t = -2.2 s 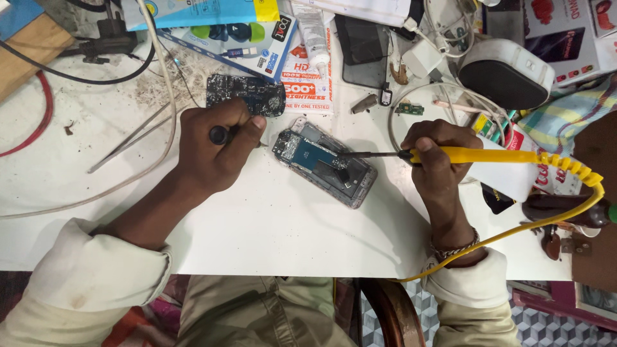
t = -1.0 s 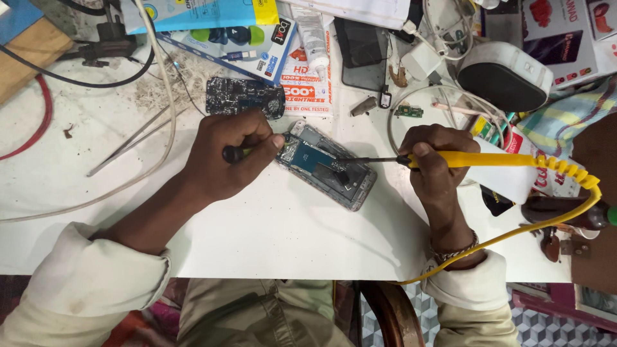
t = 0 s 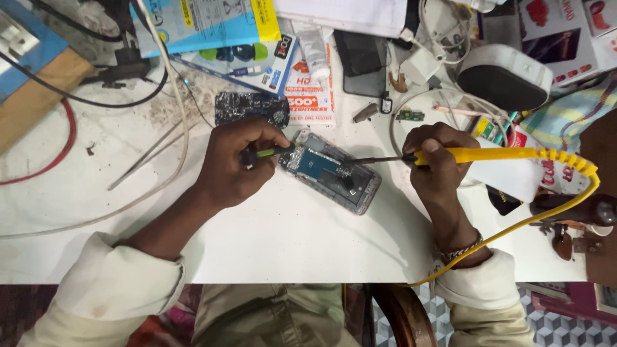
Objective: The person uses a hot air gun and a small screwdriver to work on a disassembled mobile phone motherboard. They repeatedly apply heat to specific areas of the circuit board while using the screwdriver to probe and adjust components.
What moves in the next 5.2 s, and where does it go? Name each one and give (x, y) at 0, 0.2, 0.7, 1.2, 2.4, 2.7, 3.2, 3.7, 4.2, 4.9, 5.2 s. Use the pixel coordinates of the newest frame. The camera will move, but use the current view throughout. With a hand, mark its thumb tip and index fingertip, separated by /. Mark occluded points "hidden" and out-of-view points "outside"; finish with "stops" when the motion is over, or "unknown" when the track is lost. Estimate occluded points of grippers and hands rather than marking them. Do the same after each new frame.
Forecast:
yellow soldering iron: (449, 155) (446, 148) (484, 104) (528, 119) (596, 126) outside (466, 136) (468, 136) (468, 136) (461, 133) (458, 133)
small green and black screwdriver: (265, 152) (274, 126) (264, 120) (255, 120) (345, 260) (371, 301) (308, 119) (273, 111) (284, 111) (302, 146) (287, 137)
opened phone with blue motherboard: (330, 173) (330, 173) (330, 173) (330, 173) (330, 173) (330, 173) (330, 173) (330, 173) (330, 173) (343, 185) (347, 191)
left hand: (272, 161)/(282, 147) (280, 140)/(280, 130) (272, 137)/(266, 139) (268, 135)/(258, 134) (406, 108)/(409, 96) (373, 292)/(378, 303) (314, 129)/(315, 121) (282, 119)/(283, 104) (287, 119)/(291, 111) (314, 158)/(304, 153) (299, 145)/(296, 147)
right hand: (430, 140)/(423, 154) (448, 134)/(428, 145) (517, 112)/(488, 98) (571, 128)/(535, 111) outside outside (511, 117)/(510, 95) (514, 116)/(515, 101) (513, 120)/(519, 99) (507, 115)/(508, 93) (503, 113)/(498, 95)

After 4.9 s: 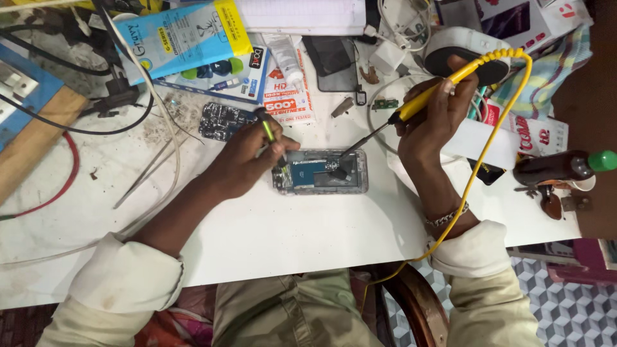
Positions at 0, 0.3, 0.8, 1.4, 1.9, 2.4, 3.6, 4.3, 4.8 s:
yellow soldering iron: (417, 104) (417, 106) (414, 108) (407, 115) (413, 111) (411, 112) (412, 112) (409, 110) (416, 111)
small green and black screwdriver: (271, 137) (256, 131) (286, 169) (284, 170) (281, 171) (265, 139) stops
left hand: (282, 145)/(276, 145) (268, 136)/(267, 140) (295, 205)/(295, 158) (294, 201)/(295, 163) (292, 199)/(293, 165) (269, 146)/(278, 140) (280, 149)/(272, 142) stops
right hand: (453, 78)/(452, 60) (452, 79)/(446, 64) (446, 77)/(443, 63) (437, 80)/(431, 67) (446, 81)/(439, 68) (446, 80)/(439, 66) (449, 79)/(440, 68) (447, 78)/(438, 65) (456, 79)/(448, 69)

